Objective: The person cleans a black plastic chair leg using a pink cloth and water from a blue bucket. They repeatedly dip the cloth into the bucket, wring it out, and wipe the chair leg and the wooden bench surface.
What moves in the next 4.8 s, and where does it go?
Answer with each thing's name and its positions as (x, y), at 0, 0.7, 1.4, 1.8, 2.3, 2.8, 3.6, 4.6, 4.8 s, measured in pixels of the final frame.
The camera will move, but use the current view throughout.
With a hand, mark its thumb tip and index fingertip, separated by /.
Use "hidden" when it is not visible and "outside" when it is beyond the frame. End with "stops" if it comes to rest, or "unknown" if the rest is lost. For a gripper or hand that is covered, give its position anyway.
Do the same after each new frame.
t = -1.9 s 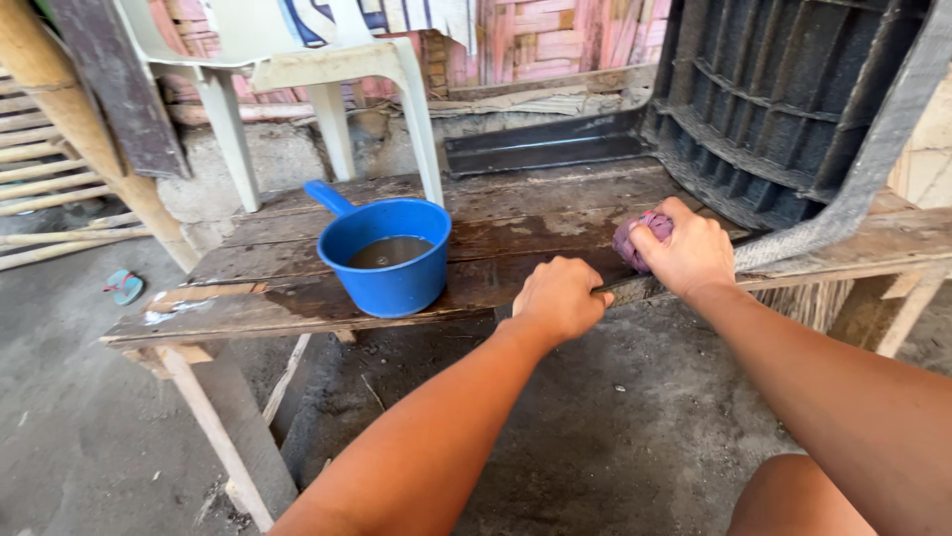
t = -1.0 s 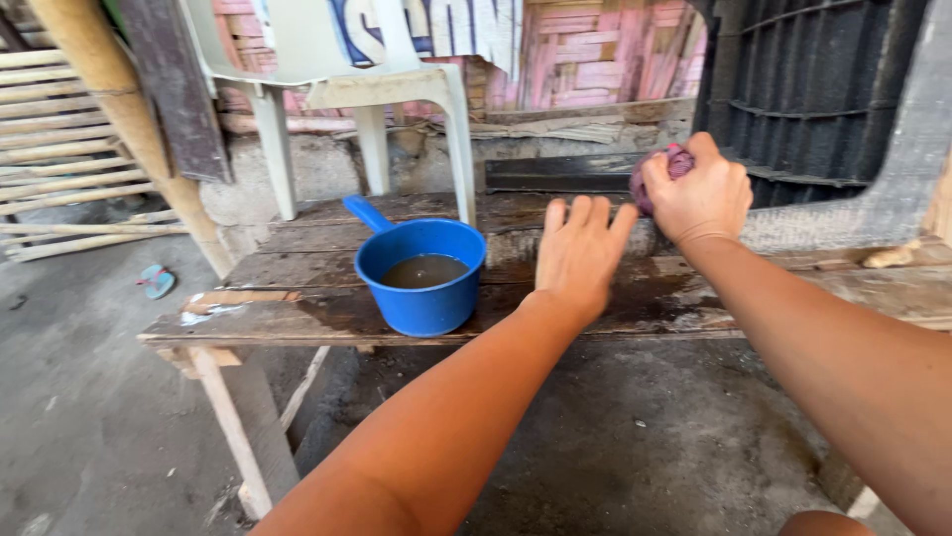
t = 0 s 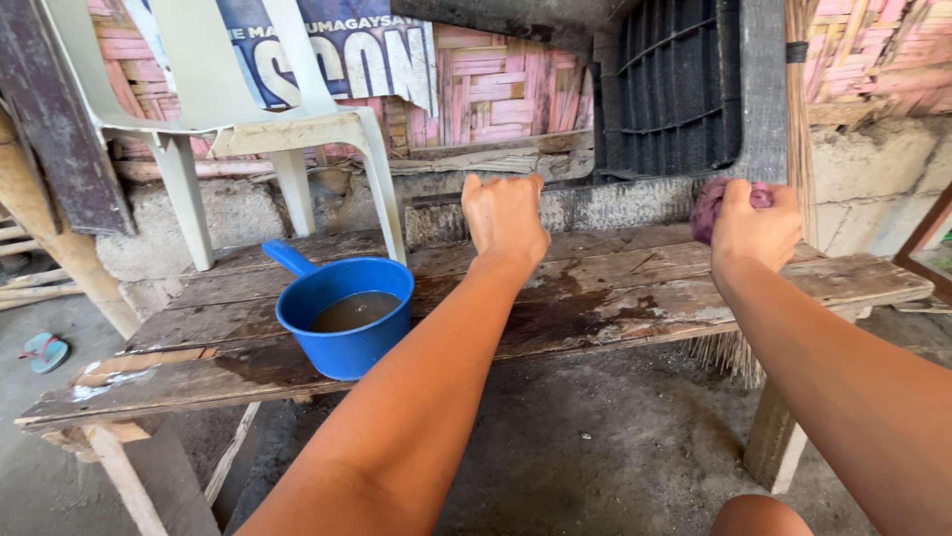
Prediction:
black plastic chair: (669, 119) (670, 104) (675, 96) (676, 90) (693, 75) (692, 69) (675, 74) (676, 59) (682, 54)
pink cloth: (720, 208) (694, 209) (685, 211) (680, 213) (687, 204) (685, 183) (680, 177) (703, 129) (708, 119)
left hand: (526, 227)/(530, 206) (528, 174)/(533, 153) (541, 205)/(547, 130) (535, 191)/(559, 136) (553, 184)/(553, 128) (557, 121)/(571, 65) (533, 136)/(557, 23) (535, 102)/outside (537, 80)/outside
right hand: (741, 180)/(762, 186) (728, 165)/(700, 177) (718, 161)/(702, 182) (712, 163)/(699, 187) (725, 154)/(718, 184) (714, 137)/(711, 151) (707, 133)/(719, 147) (754, 74)/(705, 89) (755, 64)/(714, 80)

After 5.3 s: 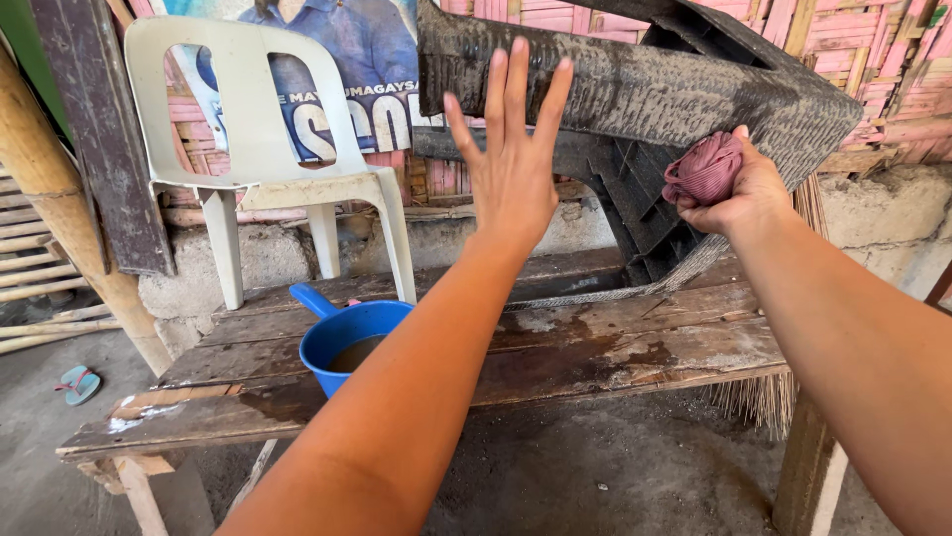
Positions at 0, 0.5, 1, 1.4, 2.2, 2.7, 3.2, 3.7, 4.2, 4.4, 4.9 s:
pink cloth: (704, 170) (701, 171) (703, 170) (702, 170) (695, 182) (699, 181) (697, 181) (695, 179) (676, 161) (669, 158) (678, 154)
left hand: (519, 164)/(565, 64) (536, 209)/(527, 138) (546, 194)/(532, 160) (547, 138)/(533, 128) (534, 109)/(541, 126) (524, 241)/(521, 238) (568, 150)/(562, 141) (484, 78)/(454, 89) (445, 10)/(436, 49) (443, 17)/(427, 47) (460, 27)/(456, 69)
right hand: (742, 123)/(704, 138) (742, 122)/(711, 137) (743, 122)/(717, 136) (739, 123)/(713, 136) (726, 134)/(701, 150) (731, 134)/(708, 147) (726, 132)/(707, 147) (758, 119)/(699, 147) (736, 92)/(688, 139) (736, 96)/(689, 129) (773, 108)/(694, 127)

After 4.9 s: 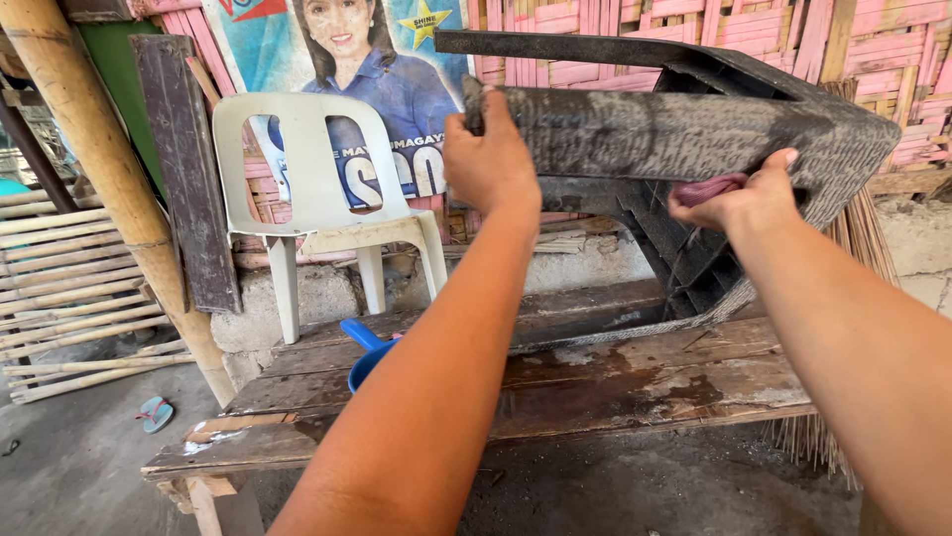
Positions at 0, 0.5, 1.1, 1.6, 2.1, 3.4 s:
black plastic chair: (692, 152) (759, 118) (673, 88) (672, 92) (708, 84) (791, 203)
pink cloth: (708, 189) (778, 146) (712, 91) (705, 106) (642, 153) (681, 399)
left hand: (493, 91)/(490, 124) (528, 64)/(529, 106) (424, 90)/(439, 118) (424, 93)/(437, 122) (420, 94)/(436, 124) (513, 65)/(495, 83)
right hand: (802, 143)/(723, 163) (880, 77)/(790, 100) (786, 1)/(718, 38) (781, 16)/(705, 56) (667, 72)/(644, 105) (664, 379)/(683, 353)

